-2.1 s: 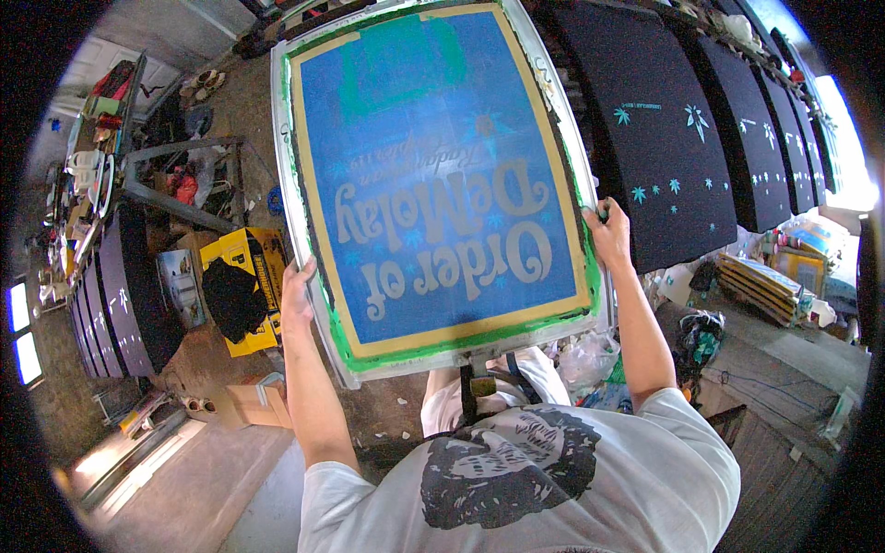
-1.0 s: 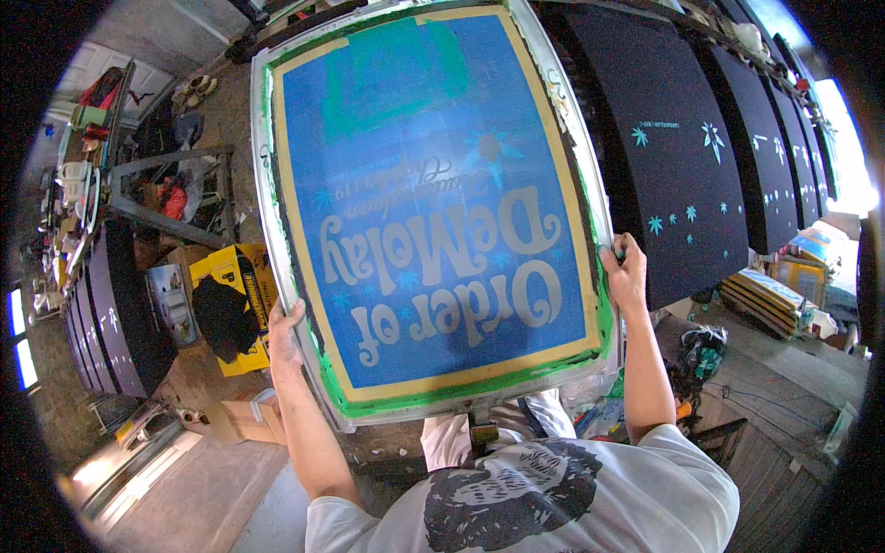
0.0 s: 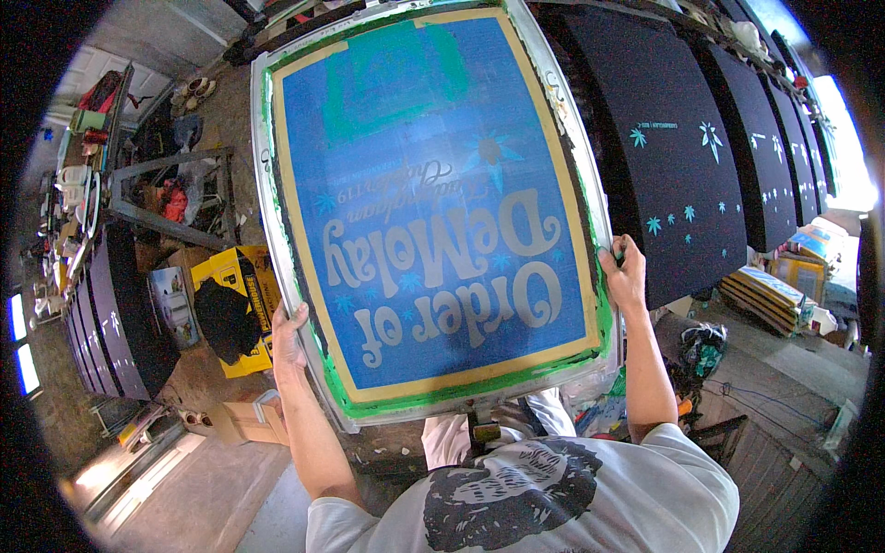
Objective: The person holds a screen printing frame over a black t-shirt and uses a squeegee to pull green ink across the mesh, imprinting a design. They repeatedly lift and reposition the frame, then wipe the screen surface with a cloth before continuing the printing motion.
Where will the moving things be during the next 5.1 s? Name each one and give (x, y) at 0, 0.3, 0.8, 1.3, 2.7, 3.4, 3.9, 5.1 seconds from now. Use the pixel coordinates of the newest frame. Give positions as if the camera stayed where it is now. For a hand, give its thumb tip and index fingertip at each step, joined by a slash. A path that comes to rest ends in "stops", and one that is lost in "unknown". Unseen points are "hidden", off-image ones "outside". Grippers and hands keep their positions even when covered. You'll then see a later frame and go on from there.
aluminum screen printing frame with blue mesh: (433, 200) (432, 201) (433, 200) (431, 198) (432, 208) (434, 205) (434, 204) (457, 185)
small dark ink-stained wrench: (618, 253) (618, 253) (618, 252) (615, 250) (621, 248) (621, 247) (621, 250) (468, 333)
left hand: (306, 305)/(302, 291) (306, 306)/(303, 291) (306, 304)/(304, 290) (301, 301)/(304, 291) (294, 301)/(303, 290) (295, 300)/(303, 291) (294, 298)/(302, 293) (296, 396)/(291, 386)
right hand: (600, 253)/(610, 246) (601, 251)/(609, 243) (600, 252)/(608, 244) (598, 250)/(609, 242) (602, 247)/(618, 247) (601, 246)/(618, 244) (601, 247)/(616, 242) (460, 341)/(472, 327)

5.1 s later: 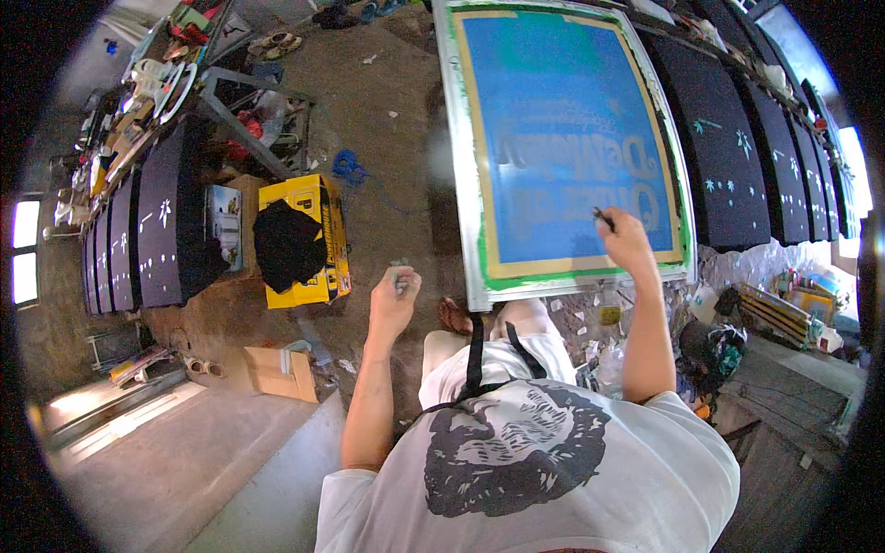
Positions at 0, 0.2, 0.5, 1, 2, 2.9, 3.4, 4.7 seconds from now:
small dark ink-stained wrench: (604, 220) (553, 212) (542, 180) (523, 101) (493, 6) (478, 11) (481, 9) outside
left hand: (417, 277)/(409, 269) (392, 268)/(384, 259) (386, 239)/(383, 228) (395, 118)/(400, 109) (482, 52)/(494, 51) (491, 57)/(507, 48) (487, 59)/(504, 48) (487, 43)/(505, 23)
right hand: (601, 223)/(605, 218) (552, 220)/(554, 209) (534, 186)/(539, 175) (513, 99)/(524, 92) (488, 4)/(494, 4) (474, 9)/(488, 10) (476, 8)/(495, 8) outside

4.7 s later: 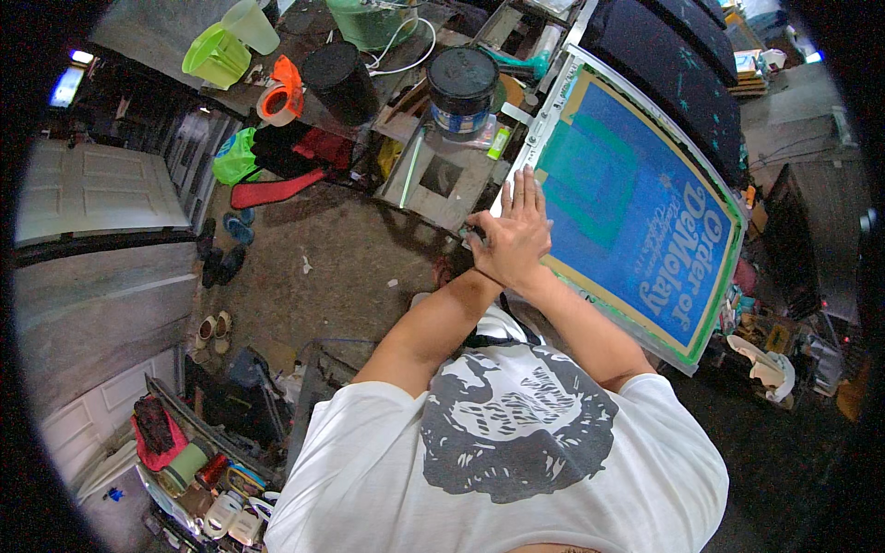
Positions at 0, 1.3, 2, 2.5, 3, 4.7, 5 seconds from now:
small dark ink-stained wrench: (474, 231) (481, 230) (496, 183) (507, 183) (494, 227) (505, 209) (493, 217)
left hand: (539, 221)/(530, 183) (547, 223)/(537, 185) (547, 233)/(538, 203) (548, 226)/(543, 192) stops
right hand: (474, 235)/(478, 214) (483, 232)/(484, 212) (496, 191)/(504, 182) (501, 192)/(505, 169) (496, 229)/(497, 209) (497, 216)/(503, 194) (491, 227)/(492, 203)

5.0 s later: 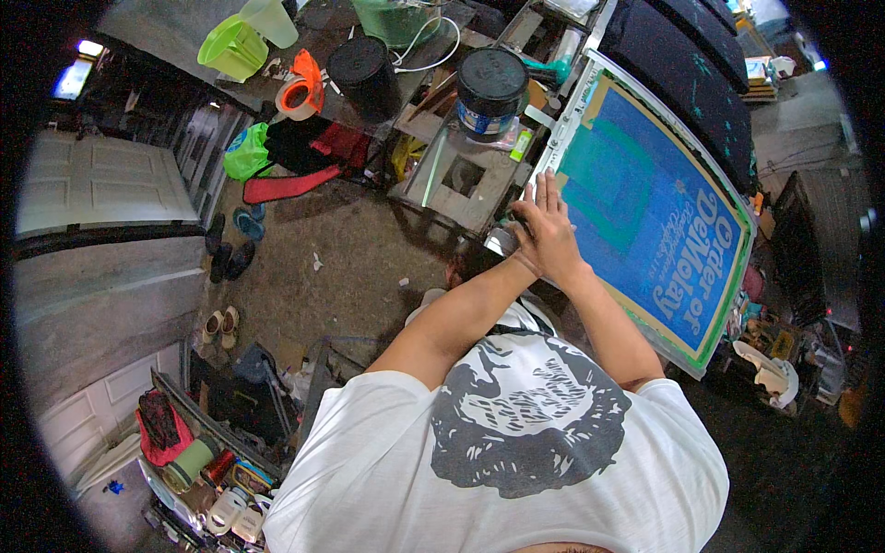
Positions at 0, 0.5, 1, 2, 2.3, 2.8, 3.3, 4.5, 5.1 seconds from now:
small dark ink-stained wrench: (516, 218) (510, 210) (523, 186) (511, 224) (515, 223) (525, 188) (536, 205) (526, 184) (554, 223)
left hand: (570, 224)/(562, 190) (568, 227)/(562, 196) (566, 227)/(562, 197) (559, 231)/(556, 203) (558, 233)/(556, 206) (560, 235)/(561, 207) (558, 234)/(555, 204) (554, 233)/(557, 203) (540, 256)/(541, 231)
right hand: (513, 228)/(515, 204) (508, 218)/(513, 200) (518, 191)/(522, 176) (518, 230)/(520, 212) (511, 233)/(514, 215) (517, 193)/(524, 183) (528, 211)/(536, 190) (520, 190)/(526, 176) (545, 231)/(554, 211)

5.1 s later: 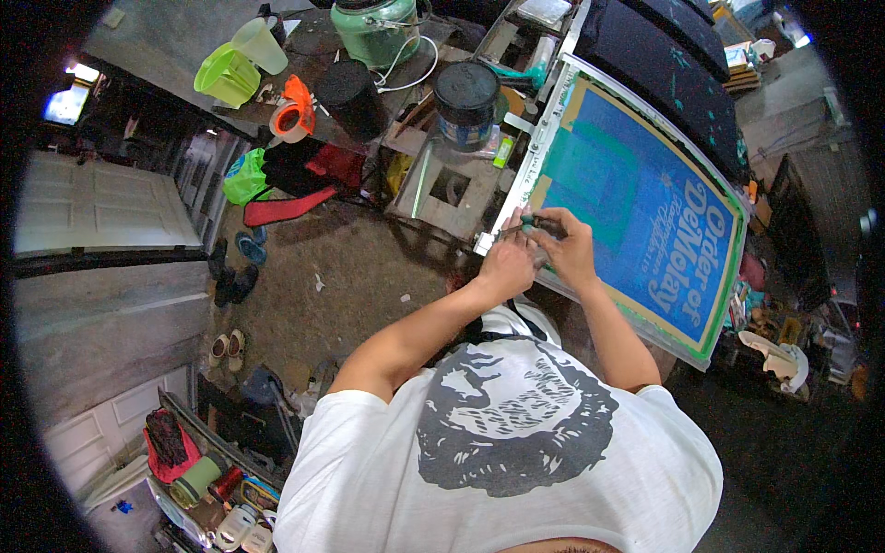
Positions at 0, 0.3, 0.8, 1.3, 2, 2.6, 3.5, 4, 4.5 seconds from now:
small dark ink-stained wrench: (539, 224) (530, 212) (516, 223) (516, 224) (519, 209) (501, 235) (519, 202) (505, 226) (489, 247)
left hand: (530, 260)/(530, 235) (509, 274)/(517, 251) (470, 252)/(477, 239) (481, 215)/(494, 206) (503, 202)/(522, 179) (504, 209)/(525, 182) (497, 203)/(524, 182) (502, 208)/(524, 181) (508, 215)/(525, 182)
right hand: (531, 232)/(538, 212) (520, 219)/(527, 205) (504, 230)/(513, 215) (505, 231)/(512, 214) (506, 220)/(511, 205) (495, 242)/(495, 225) (507, 203)/(516, 190) (499, 233)/(502, 212) (491, 253)/(487, 238)

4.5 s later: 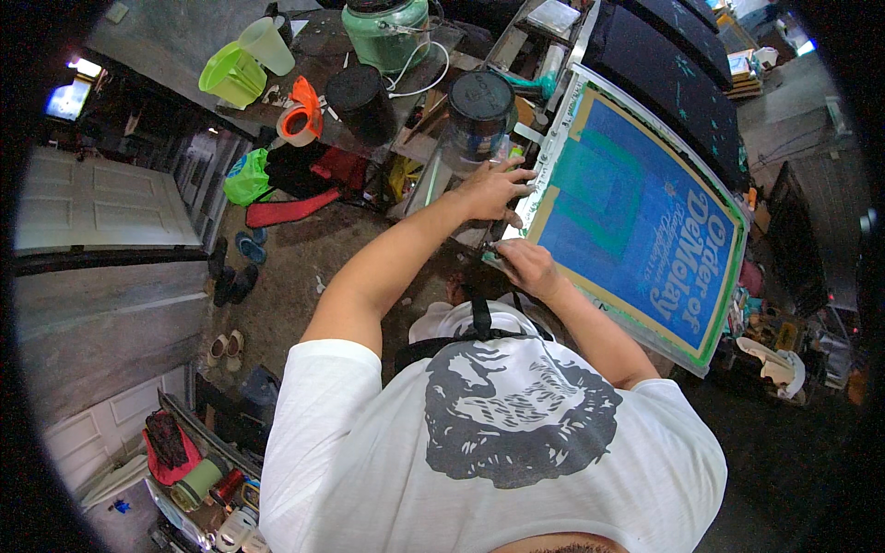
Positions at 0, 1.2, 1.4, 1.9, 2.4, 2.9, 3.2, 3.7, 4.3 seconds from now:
small dark ink-stained wrench: (498, 256) (504, 261) (493, 263) (525, 218) (505, 254) (498, 258) (523, 221) (506, 257) (498, 257)
right hand: (499, 262)/(497, 247) (503, 266)/(503, 250) (500, 273)/(498, 259) (514, 217)/(526, 207) (507, 260)/(506, 242) (501, 261)/(503, 245) (513, 216)/(525, 207) (506, 262)/(504, 244) (501, 262)/(503, 246)

